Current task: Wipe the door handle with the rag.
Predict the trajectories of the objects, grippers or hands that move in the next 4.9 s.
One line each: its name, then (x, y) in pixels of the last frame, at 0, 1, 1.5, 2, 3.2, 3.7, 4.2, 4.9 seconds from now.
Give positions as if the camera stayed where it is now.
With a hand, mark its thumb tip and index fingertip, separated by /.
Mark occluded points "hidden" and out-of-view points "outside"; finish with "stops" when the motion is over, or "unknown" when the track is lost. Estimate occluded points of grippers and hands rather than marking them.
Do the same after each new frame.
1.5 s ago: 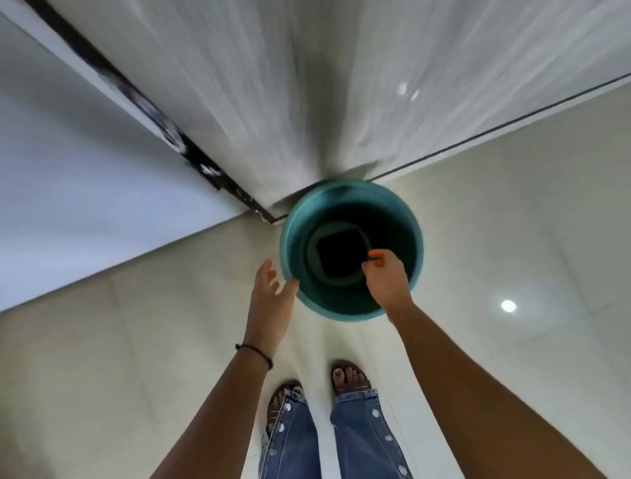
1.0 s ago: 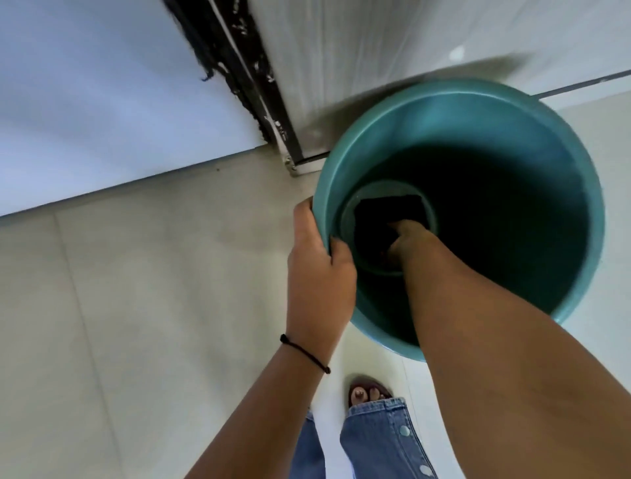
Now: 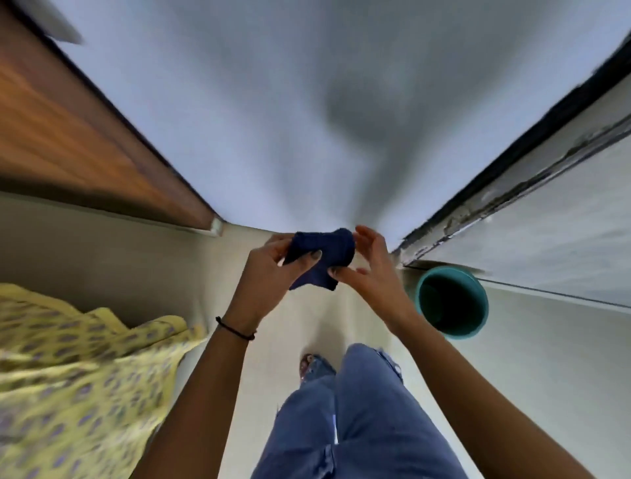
dark blue rag: (319, 257) outside outside outside (79, 11) (18, 2) (42, 17) (24, 9)
left hand: (316, 255)/(315, 245) outside outside outside outside outside outside outside
right hand: (330, 271)/(349, 230) outside outside outside outside outside outside outside/(42, 3)

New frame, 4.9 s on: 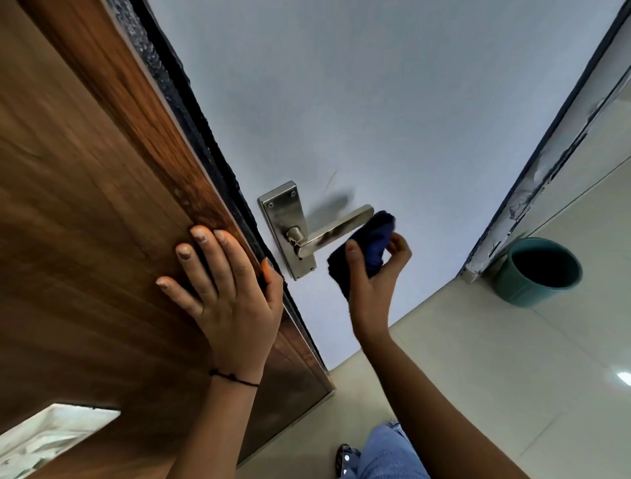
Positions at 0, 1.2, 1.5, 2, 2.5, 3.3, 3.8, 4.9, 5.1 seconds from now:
dark blue rag: (362, 251) (347, 218) (312, 244) (301, 248) (388, 237) (350, 220) (317, 240) (402, 243) (455, 247)
left hand: (259, 255)/(216, 230) (263, 258)/(214, 228) (261, 257)/(215, 230) (258, 257)/(214, 231) (258, 257)/(211, 227) (257, 258)/(202, 230) (254, 259)/(196, 235) (260, 259)/(213, 232) (383, 245)/(364, 197)
right hand: (353, 244)/(383, 233) (352, 233)/(335, 213) (316, 252)/(305, 236) (308, 260)/(296, 238) (395, 223)/(393, 211) (360, 217)/(348, 201) (330, 254)/(301, 227) (405, 244)/(410, 213) (458, 246)/(466, 213)

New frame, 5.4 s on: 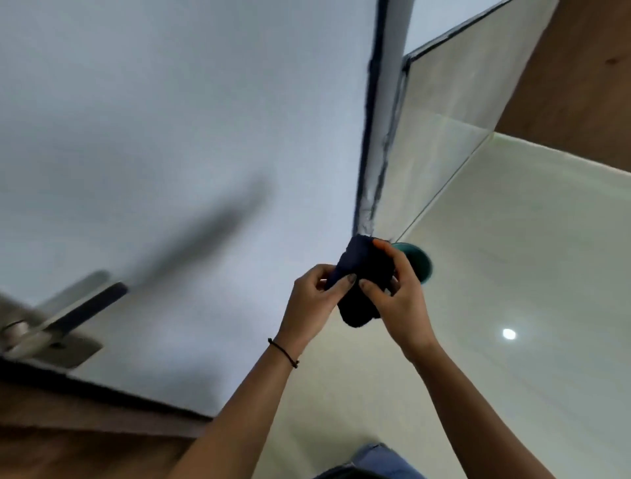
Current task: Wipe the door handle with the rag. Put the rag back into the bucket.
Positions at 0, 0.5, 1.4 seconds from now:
dark blue rag: (361, 278) (489, 223) (401, 266)
left hand: (352, 276)/(347, 279) (487, 219)/(482, 218) (400, 270)/(400, 266)
right hand: (365, 282)/(372, 240) (494, 230)/(473, 229) (412, 270)/(406, 269)

